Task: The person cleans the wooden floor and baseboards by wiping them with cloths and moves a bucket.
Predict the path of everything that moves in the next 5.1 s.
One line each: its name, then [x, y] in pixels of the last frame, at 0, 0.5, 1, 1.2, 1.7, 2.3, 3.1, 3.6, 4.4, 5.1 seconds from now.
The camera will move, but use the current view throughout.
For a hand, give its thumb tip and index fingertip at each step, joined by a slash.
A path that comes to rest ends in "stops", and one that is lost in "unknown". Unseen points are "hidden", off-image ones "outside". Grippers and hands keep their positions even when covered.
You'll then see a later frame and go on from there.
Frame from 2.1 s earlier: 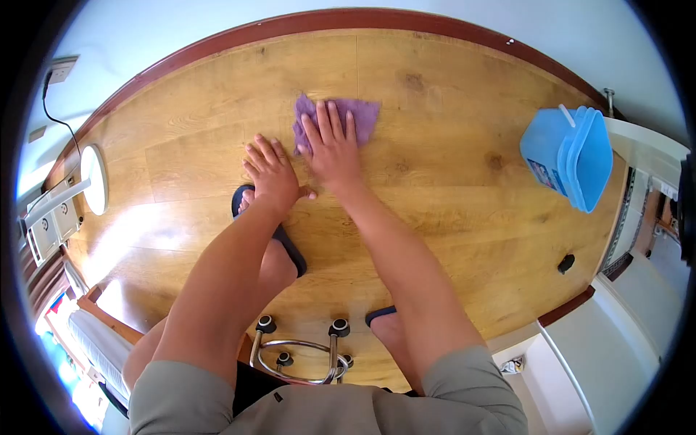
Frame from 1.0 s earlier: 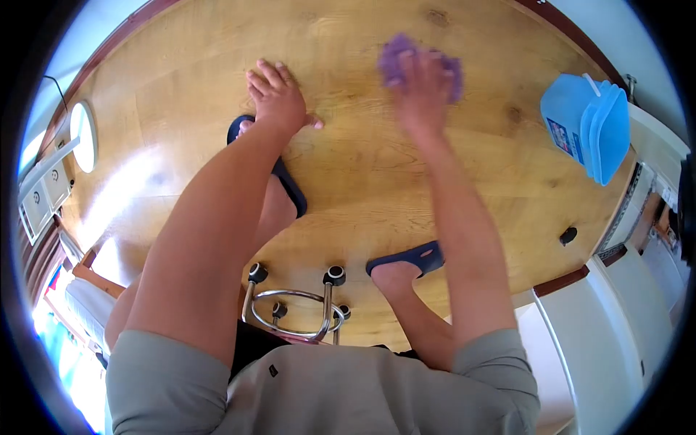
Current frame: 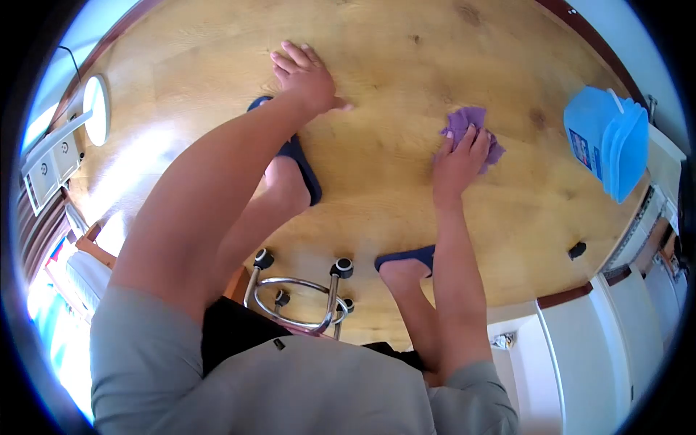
purple cloth: [472, 138] [413, 125] [465, 141] [402, 113] [506, 160] [382, 150] [372, 166] [374, 153] stops
left hand: [348, 101]/[302, 45] [374, 64]/[308, 37] [371, 54]/[307, 40] [378, 61]/[314, 40] stops
right hand: [449, 135]/[472, 123] [389, 141]/[400, 118] [444, 132]/[459, 122] [366, 115]/[377, 96] [489, 161]/[506, 145] [341, 164]/[355, 139] [335, 176]/[351, 152] [340, 160]/[356, 133] [338, 170]/[354, 142] [337, 165]/[352, 137]

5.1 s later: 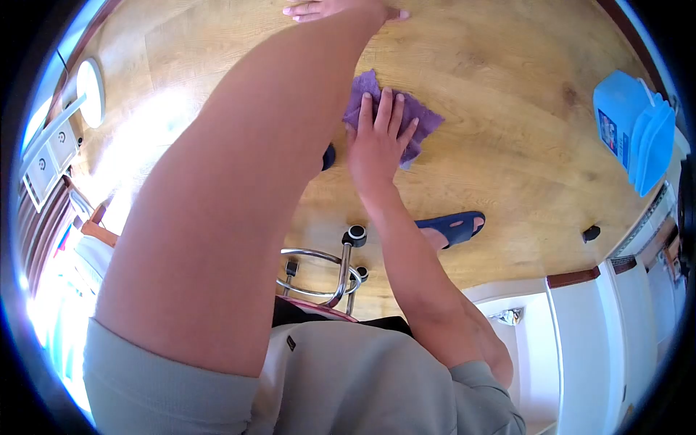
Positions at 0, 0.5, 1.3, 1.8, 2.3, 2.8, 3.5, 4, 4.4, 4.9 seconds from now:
purple cloth: [391, 116] [386, 124] [362, 113] [544, 119] [434, 90] [543, 120] [444, 96] [556, 128] [452, 96] [556, 134]
right hand: [351, 128]/[369, 98] [352, 143]/[369, 112] [332, 134]/[335, 105] [540, 114]/[558, 107] [395, 79]/[443, 66] [546, 108]/[568, 122] [419, 101]/[439, 78] [549, 127]/[563, 123] [415, 96]/[428, 75] [553, 133]/[563, 124]

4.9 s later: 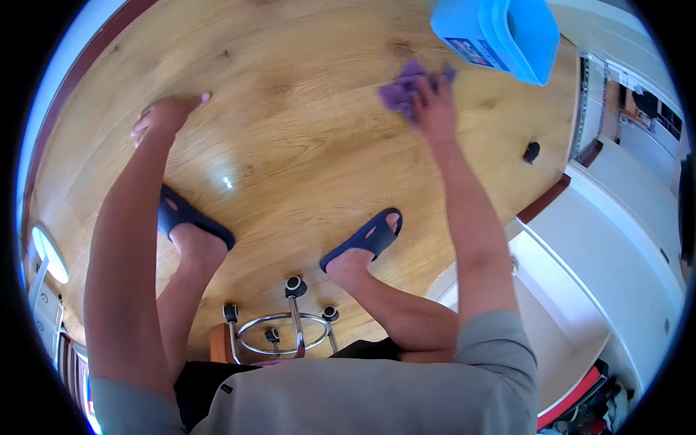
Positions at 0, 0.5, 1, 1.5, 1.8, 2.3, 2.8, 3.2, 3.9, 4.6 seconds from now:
purple cloth: [416, 91] [399, 99] [264, 128] [413, 90] [355, 102] [223, 161] [348, 103] [280, 212] [243, 183] [263, 211]
left hand: [205, 102]/[159, 106] [206, 98]/[139, 114] [208, 100]/[141, 114] [206, 98]/[137, 119] [206, 98]/[136, 120] [206, 98]/[138, 118] [206, 97]/[137, 119] [208, 98]/[141, 113] [207, 98]/[144, 109] [211, 97]/[160, 97]
right hand: [413, 93]/[418, 78] [375, 101]/[390, 87] [231, 162]/[230, 142] [413, 93]/[418, 81] [335, 106]/[339, 89] [195, 180]/[192, 168] [348, 115]/[350, 101] [273, 234]/[260, 214] [244, 192]/[258, 160] [267, 221]/[274, 192]

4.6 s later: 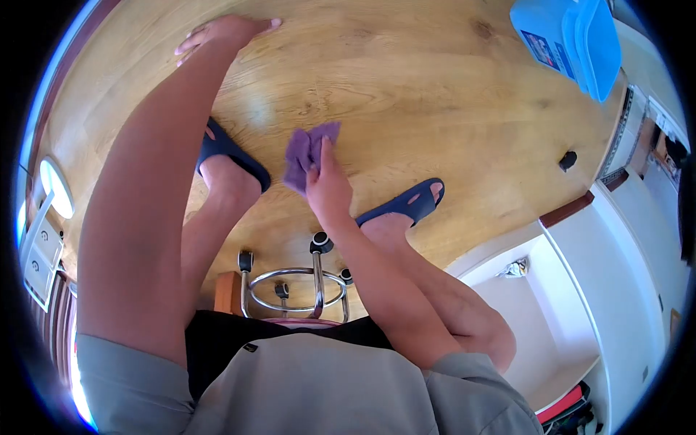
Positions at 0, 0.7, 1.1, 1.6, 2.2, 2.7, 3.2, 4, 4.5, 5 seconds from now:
purple cloth: [310, 156] [428, 149] [480, 139] [484, 141] [427, 155] [515, 126] [419, 147] [506, 160] [455, 196] [490, 153]
left hand: [276, 28]/[214, 22] [278, 38]/[234, 23] [288, 42]/[249, 27] stops
right hand: [312, 167]/[325, 138] [443, 149]/[441, 127] [487, 140]/[496, 124] [494, 140]/[501, 126] [404, 155]/[428, 140] [512, 113]/[527, 119] [391, 146]/[423, 134] [499, 156]/[514, 166] [458, 180]/[454, 196] [476, 140]/[499, 147]

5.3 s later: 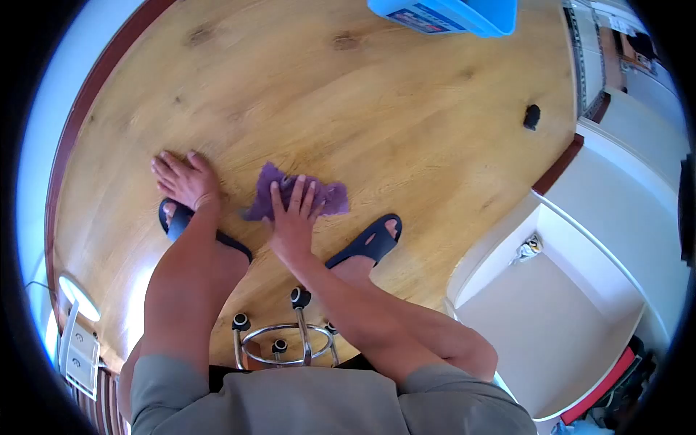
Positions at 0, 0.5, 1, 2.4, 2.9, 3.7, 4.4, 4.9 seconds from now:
purple cloth: [294, 195] [445, 112] [411, 138] [309, 131] [306, 134] [322, 107] stops
blue plastic bucket: [448, 14] [448, 14] [448, 14] [448, 14] [448, 14] outside [503, 160] [499, 216]
right hand: [269, 219]/[276, 184] [425, 109]/[451, 98] [390, 138]/[421, 119] [287, 150]/[287, 122] [267, 161]/[267, 136] [481, 23]/[461, 24] [524, 194]/[513, 190] [511, 242]/[506, 243]

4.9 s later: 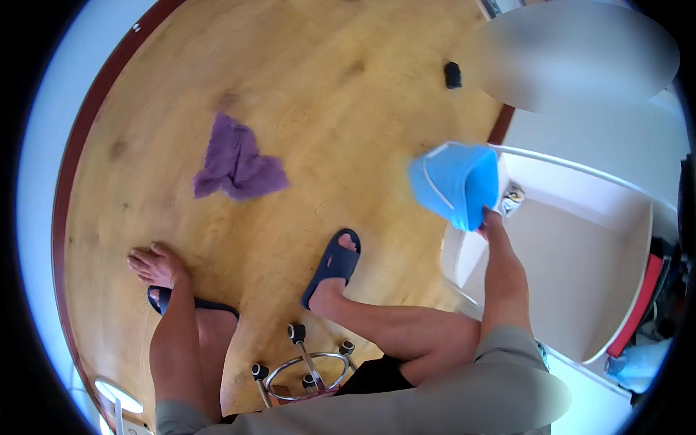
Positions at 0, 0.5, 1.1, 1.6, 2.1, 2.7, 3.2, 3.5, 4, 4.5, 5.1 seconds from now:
purple cloth: [236, 165] [236, 165] [213, 185] [202, 194] [177, 171] [167, 161] [166, 162] [172, 172] [129, 198] [101, 166] [90, 287]
left hand: [151, 242]/[130, 249] [153, 245]/[132, 252] [155, 243]/[133, 250] [153, 246]/[132, 252] [155, 247]/[133, 252] [157, 251]/[133, 253] [176, 198]/[183, 166] [176, 212]/[175, 182] [141, 215]/[127, 199] [127, 167]/[109, 148] [111, 305]/[92, 293]
right hand: [483, 205]/[480, 208] [501, 131]/[515, 117] [201, 208]/[187, 185] [192, 222]/[175, 198] [162, 191]/[151, 173] [189, 124]/[181, 107] [189, 123]/[183, 106] [190, 124]/[181, 106] [190, 117]/[185, 104] [187, 117]/[181, 100] [194, 114]/[188, 99]

